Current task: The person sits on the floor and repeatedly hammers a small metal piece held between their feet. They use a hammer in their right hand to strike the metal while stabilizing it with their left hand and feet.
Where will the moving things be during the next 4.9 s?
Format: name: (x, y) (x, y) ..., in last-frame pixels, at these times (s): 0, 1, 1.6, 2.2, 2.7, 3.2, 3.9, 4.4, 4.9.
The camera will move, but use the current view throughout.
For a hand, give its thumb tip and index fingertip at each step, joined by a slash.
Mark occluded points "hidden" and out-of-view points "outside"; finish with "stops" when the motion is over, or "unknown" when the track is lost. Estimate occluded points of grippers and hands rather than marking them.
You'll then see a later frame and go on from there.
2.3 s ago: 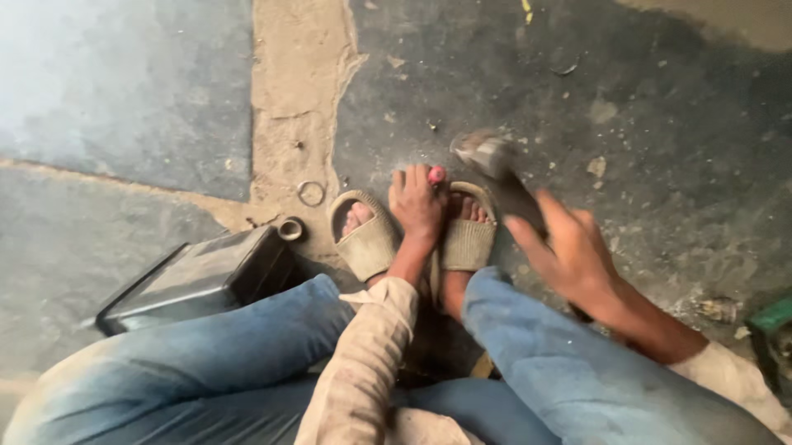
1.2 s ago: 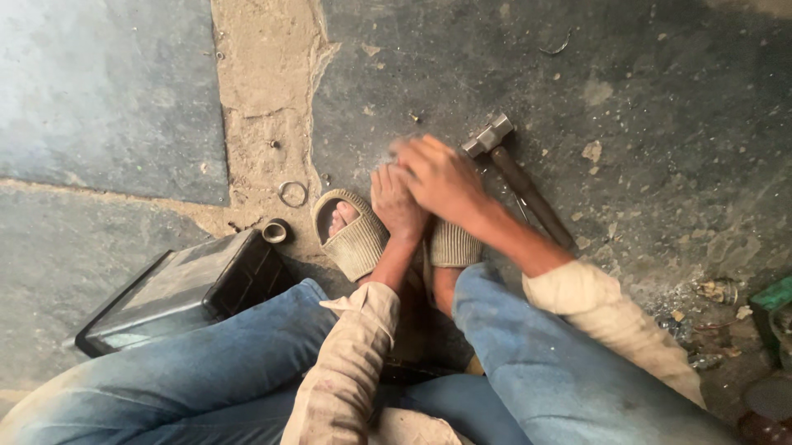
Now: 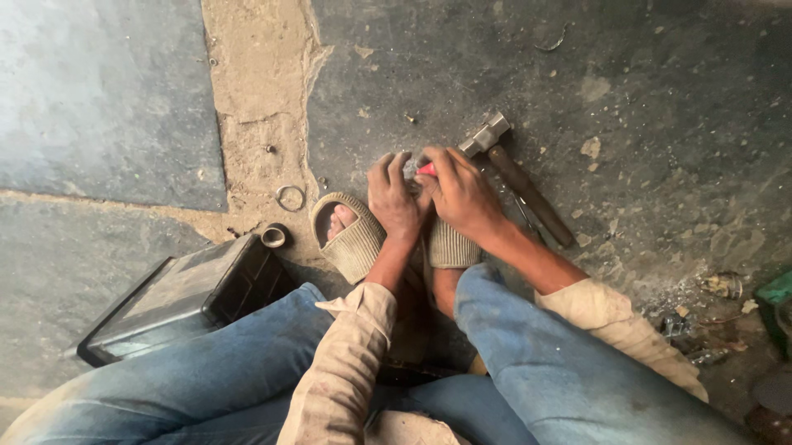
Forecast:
steel hammer with wooden handle: (512, 171) (497, 158) (460, 202) (490, 156) (501, 162) stops
red-handled screwdriver: (426, 172) (421, 190) (421, 180) (418, 181) (431, 159) (428, 171) (428, 180) (437, 144) (433, 180)
left hand: (422, 173)/(403, 153) (425, 171)/(419, 163) (431, 163)/(418, 159) (420, 164)/(414, 158) (432, 169)/(396, 148) (425, 169)/(389, 148) (426, 170)/(391, 149) (436, 172)/(399, 156) (431, 183)/(399, 160)
right hand: (420, 177)/(426, 153) (489, 174)/(511, 154) (473, 223)/(498, 199) (487, 174)/(514, 151) (438, 155)/(439, 140) (432, 173)/(433, 159) (432, 188)/(436, 177) (437, 135)/(450, 111) (433, 184)/(440, 168)

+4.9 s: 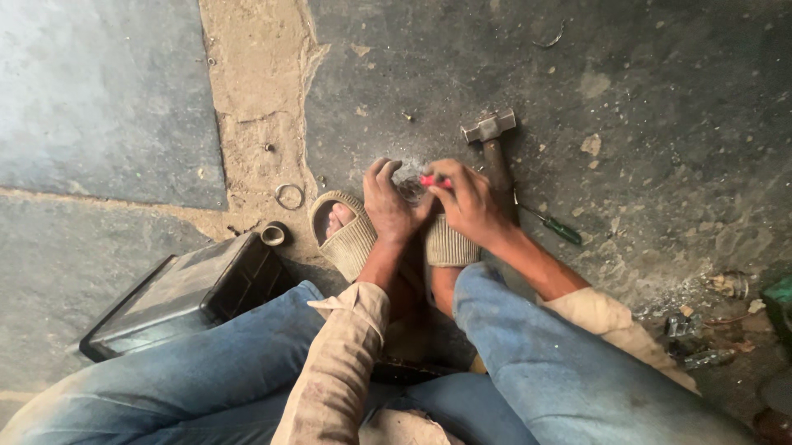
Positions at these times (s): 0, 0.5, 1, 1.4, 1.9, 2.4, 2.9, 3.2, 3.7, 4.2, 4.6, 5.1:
red-handled screwdriver: (429, 182) (399, 137) (370, 127) (375, 126) (421, 158) (441, 165) (443, 172) (452, 181) (446, 181) (451, 178) (459, 166) (436, 169)
small round metal housing: (410, 189) (408, 188) (412, 189) (412, 193) (408, 191) (415, 192) (414, 198) (421, 205) (414, 211) (396, 196) (398, 189) (404, 189)
left hand: (428, 186)/(394, 162) (435, 182)/(394, 162) (435, 180)/(401, 165) (437, 184)/(402, 169) (408, 174)/(372, 156) (405, 187)/(379, 152) (382, 188)/(379, 155) (377, 182)/(406, 170) (382, 181)/(407, 168) (355, 160)/(393, 174) (422, 192)/(386, 173) (424, 189)/(391, 165)
right hand: (430, 186)/(437, 169) (394, 146)/(396, 118) (363, 133)/(368, 109) (362, 132)/(368, 104) (406, 167)/(412, 152) (424, 171)/(431, 180) (427, 174)/(427, 179) (432, 178)/(434, 184) (428, 185)/(436, 194) (425, 180)/(448, 183) (451, 173)/(455, 152) (444, 174)/(450, 142)

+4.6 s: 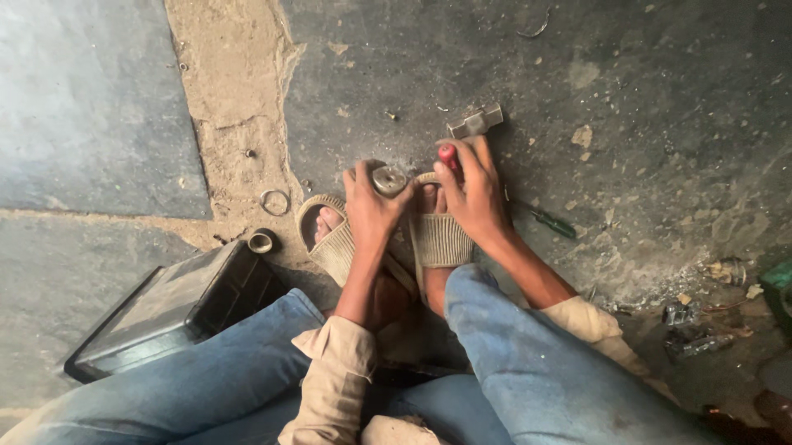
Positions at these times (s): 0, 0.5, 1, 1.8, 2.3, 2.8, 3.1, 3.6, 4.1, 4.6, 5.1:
steel hammer with wooden handle: (484, 148) (484, 148) (484, 148) (484, 148) (484, 148) (484, 148) (484, 148) (485, 155) (435, 210) (423, 186) (451, 174)
red-handled screwdriver: (448, 157) (424, 162) (421, 163) (394, 161) (353, 156) (371, 167) (368, 166) (396, 168) (406, 163) stops
left hand: (413, 184)/(376, 166) (414, 181)/(379, 158) (416, 186)/(378, 162) (391, 172)/(384, 154) (361, 164)/(356, 146) (382, 175)/(373, 161) (382, 173)/(377, 153) (404, 170)/(397, 161) (407, 163)/(399, 147) (412, 156)/(407, 148) (413, 156)/(408, 147)
right hand: (440, 165)/(444, 143) (432, 167)/(437, 134) (425, 169)/(429, 139) (490, 164)/(489, 152) (480, 172)/(494, 152) (476, 175)/(493, 152) (474, 176)/(495, 150) (479, 172)/(501, 151) (449, 214)/(464, 183) (451, 182)/(464, 180) (469, 194)/(480, 172)

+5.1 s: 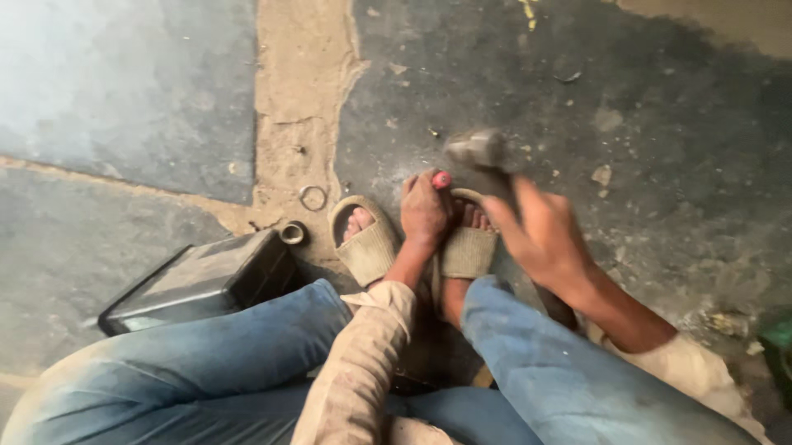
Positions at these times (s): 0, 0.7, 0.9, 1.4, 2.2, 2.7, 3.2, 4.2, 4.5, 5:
steel hammer with wooden handle: (495, 183) (494, 193) (518, 174) (517, 177) (517, 177) (517, 177) (507, 194) (517, 195) (494, 207) (511, 179)
red-handled screwdriver: (441, 180) (442, 181) (442, 182) (457, 161) (445, 181) (440, 189) (443, 191) (445, 188) (444, 189) (439, 191)
left hand: (442, 176)/(439, 168) (442, 180)/(439, 168) (445, 179)/(440, 169) (455, 182)/(422, 155) (442, 196)/(424, 161) (443, 194)/(437, 176) (452, 190)/(439, 177) (451, 187)/(441, 174) stops
right hand: (498, 211)/(506, 195) (485, 214)/(507, 213) (506, 183)/(529, 182) (464, 147)/(465, 134) (446, 187)/(446, 161) (463, 185)/(477, 151) (489, 184)/(505, 178) (504, 224)/(523, 207) (494, 223)/(517, 207) (446, 218)/(449, 182)

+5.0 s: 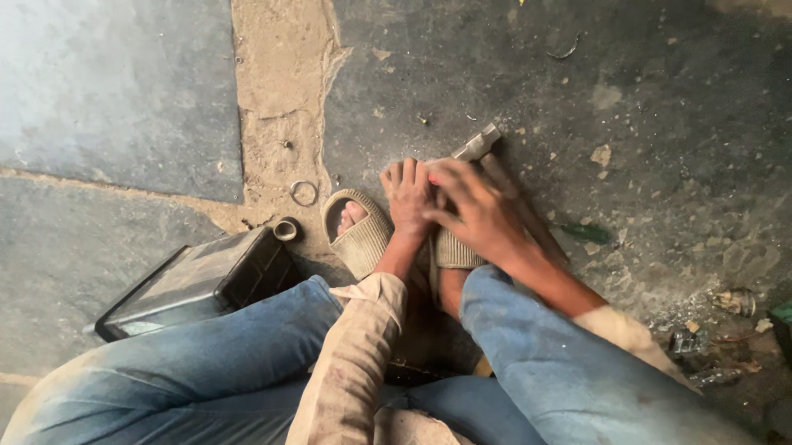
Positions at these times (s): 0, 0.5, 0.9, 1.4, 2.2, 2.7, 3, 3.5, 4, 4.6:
red-handled screwdriver: (434, 178) (447, 164) (442, 173) (437, 173) (402, 162) (402, 159) (392, 152) (400, 153) (410, 156) (411, 158)
left hand: (445, 170)/(430, 162) (447, 179)/(413, 149) (441, 178)/(404, 151) (426, 183)/(418, 159) (412, 175)/(407, 157) (412, 172)/(411, 150) (404, 166)/(400, 140) (407, 166)/(401, 140) (411, 167)/(412, 146) (413, 169)/(415, 152)
right hand: (440, 207)/(442, 169) (462, 162)/(462, 153) (449, 174)/(450, 160) (440, 176)/(439, 160) (508, 175)/(514, 159) (488, 183)/(503, 161) (486, 180)/(500, 159) stops

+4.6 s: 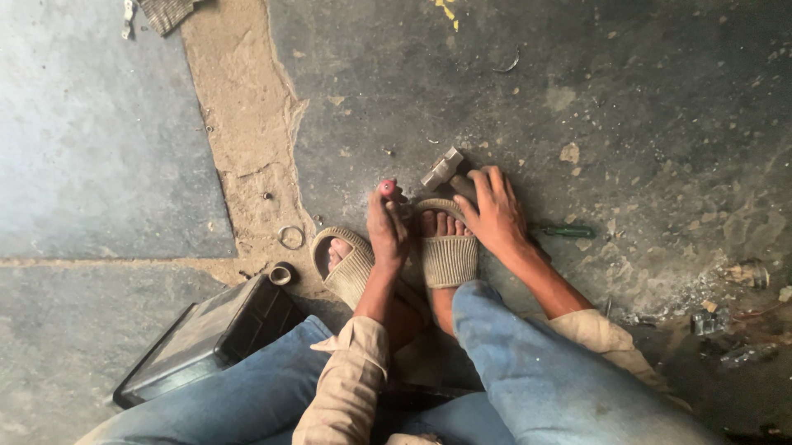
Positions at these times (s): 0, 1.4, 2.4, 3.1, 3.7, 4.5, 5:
steel hammer with wooden handle: (463, 185) (456, 171) (465, 205) (441, 197) (434, 204) (497, 189) (497, 189)
red-handled screwdriver: (387, 189) (391, 184) (403, 191) (402, 189) (389, 190) (401, 165) (414, 183)
left hand: (390, 199)/(390, 183) (397, 192)/(387, 173) (407, 186)/(396, 177) (407, 183)/(397, 176) (394, 177)/(385, 174) (419, 183)/(375, 165) (410, 191)/(373, 180)
right hand: (458, 199)/(472, 174) (460, 179)/(469, 168) (450, 226)/(452, 187) (438, 222)/(452, 197) (444, 209)/(464, 205) (393, 150)/(393, 140) (407, 186)/(408, 168)

